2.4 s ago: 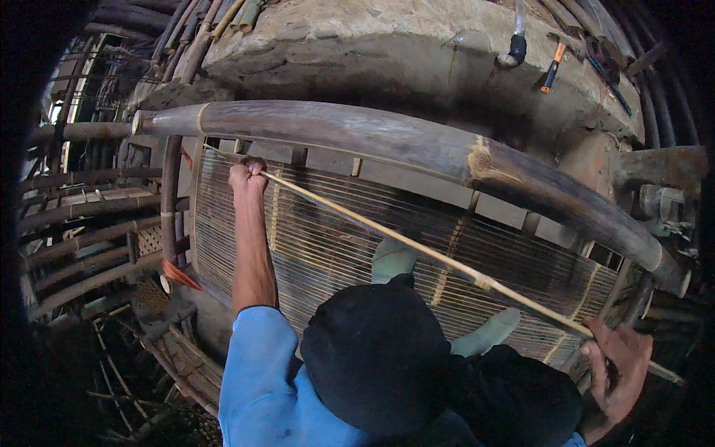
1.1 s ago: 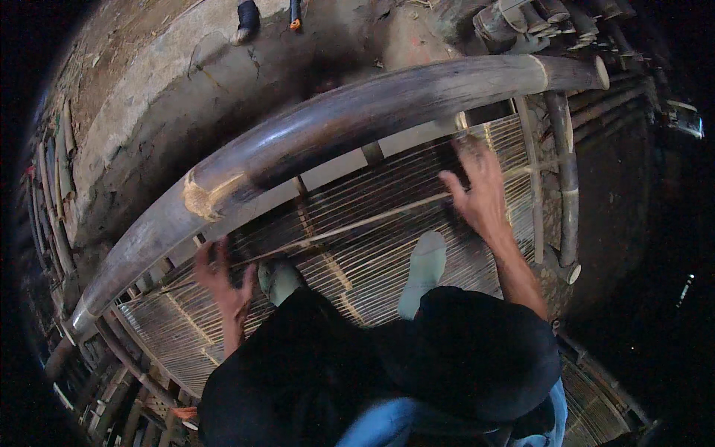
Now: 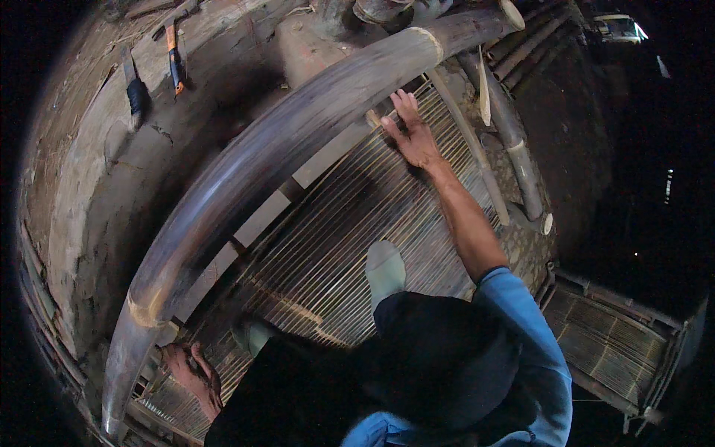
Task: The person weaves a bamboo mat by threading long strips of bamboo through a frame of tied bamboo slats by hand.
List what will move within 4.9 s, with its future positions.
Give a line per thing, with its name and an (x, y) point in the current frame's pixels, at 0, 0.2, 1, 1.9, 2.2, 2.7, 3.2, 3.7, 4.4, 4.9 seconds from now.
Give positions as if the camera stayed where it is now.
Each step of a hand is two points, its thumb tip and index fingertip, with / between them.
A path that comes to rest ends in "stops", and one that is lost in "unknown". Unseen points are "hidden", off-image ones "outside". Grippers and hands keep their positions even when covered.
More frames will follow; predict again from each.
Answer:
long thin bamboo strip: (266, 236) (263, 236) (247, 240) (270, 217) (272, 215) (279, 218) (279, 218) (270, 219) (261, 229) (265, 228)
thin brown binding twine: hidden hidden hidden hidden hidden hidden hidden (344, 134) (358, 121) (377, 119)
left hand: (189, 345)/(182, 346) (194, 346)/(185, 341) (196, 299)/(196, 295) (192, 313)/(188, 314) (197, 321)/(188, 312) (266, 279)/(266, 248) (423, 170)/(413, 147) (308, 166)/(303, 169) (370, 119)/(365, 124) (365, 124)/(363, 129)
right hand: (384, 123)/(394, 94) (384, 126)/(394, 96) (344, 138)/(351, 129) (406, 96)/(406, 95) (401, 88)/(401, 93) (368, 166)/(370, 139) (404, 177)/(399, 178) (402, 100)/(404, 106) (359, 109)/(357, 113) (388, 103)/(381, 105)

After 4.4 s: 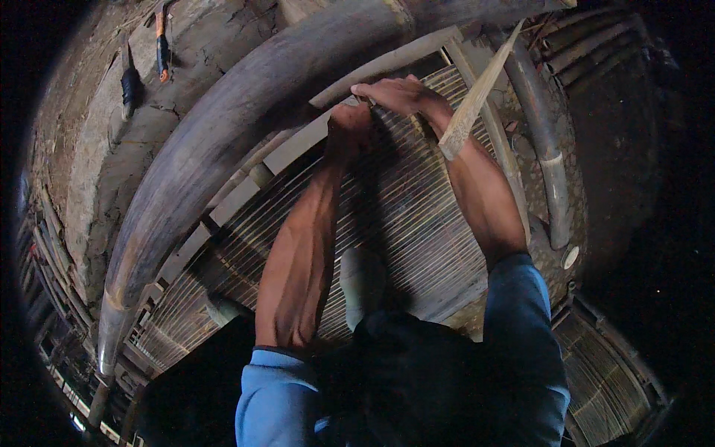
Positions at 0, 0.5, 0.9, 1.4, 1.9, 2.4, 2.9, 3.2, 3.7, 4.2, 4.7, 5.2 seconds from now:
long thin bamboo strip: (248, 209) (248, 211) (242, 209) (242, 209) (242, 209) (242, 209) (242, 209) (242, 209) (217, 226) (225, 223) (194, 262) (229, 215)
thin brown binding twine: (357, 103) (377, 102) (438, 137) (417, 152) (460, 186) (382, 219) (388, 223) hidden hidden hidden hidden hidden
thin brown binding twine: hidden hidden hidden hidden hidden hidden hidden hidden hidden (224, 245) (191, 321) (215, 212)
left hand: (370, 101)/(366, 106) (361, 109)/(361, 112) (373, 105)/(368, 83) (372, 117)/(340, 81) (407, 150)/(398, 92) (377, 335)/(380, 329) (340, 425)/(371, 407) (258, 366)/(268, 343) (213, 293)/(208, 295) (225, 248)/(223, 246) (169, 344)/(177, 341) (206, 232)/(201, 229)
right hand: (355, 90)/(362, 92) (389, 85)/(385, 86) (510, 164)/(507, 135) (477, 173)/(482, 145) (558, 265)/(567, 252) (404, 187)/(409, 156) (369, 296)/(392, 282) (442, 283)/(446, 278) (224, 218)/(232, 202) (244, 212)/(244, 203) (220, 301)/(223, 291) (242, 204)/(241, 193)

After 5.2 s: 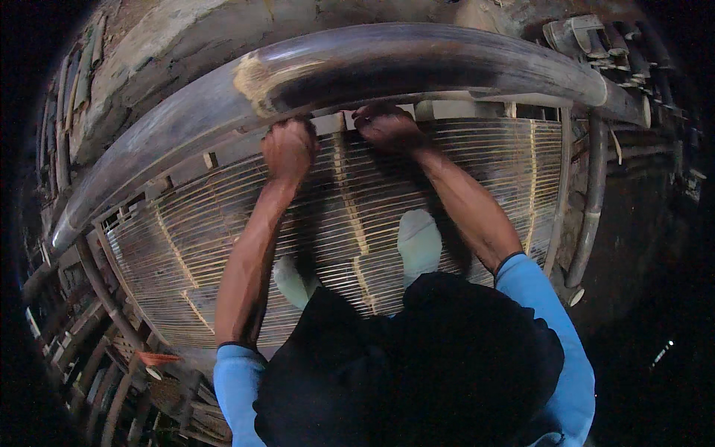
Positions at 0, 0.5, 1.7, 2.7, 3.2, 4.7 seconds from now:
long thin bamboo strip: (342, 132) (338, 135) (340, 133) (339, 132) (336, 136) (321, 139)
thin brown binding twine: (330, 121) (337, 128) (286, 237) (300, 171) (301, 212) hidden
left hand: (310, 133)/(303, 128) (326, 138)/(324, 130) (255, 322)/(245, 316) (259, 200)/(282, 219) (245, 220)/(263, 249) (202, 188)/(191, 184)
right hand: (362, 129)/(363, 120) (358, 133)/(359, 126) (361, 134)/(367, 128) (370, 135)/(354, 126) (315, 191)/(318, 170) (273, 154)/(268, 147)

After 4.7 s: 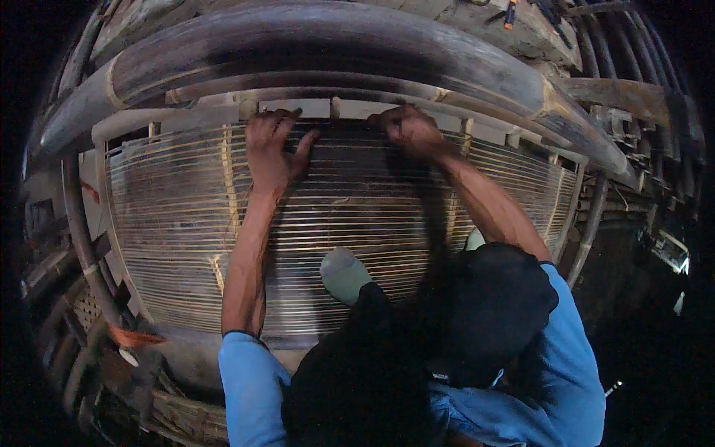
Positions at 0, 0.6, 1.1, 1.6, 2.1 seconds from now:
thin brown binding twine: hidden (326, 129) (324, 147) (197, 157) (321, 132)
left hand: (302, 131)/(293, 120) (313, 142)/(309, 127) (324, 170)/(313, 155) (161, 182)/(155, 185) (311, 133)/(299, 129)
right hand: (383, 126)/(372, 118) (374, 115)/(358, 105) (333, 148)/(324, 127) (366, 120)/(363, 123) (342, 123)/(331, 121)

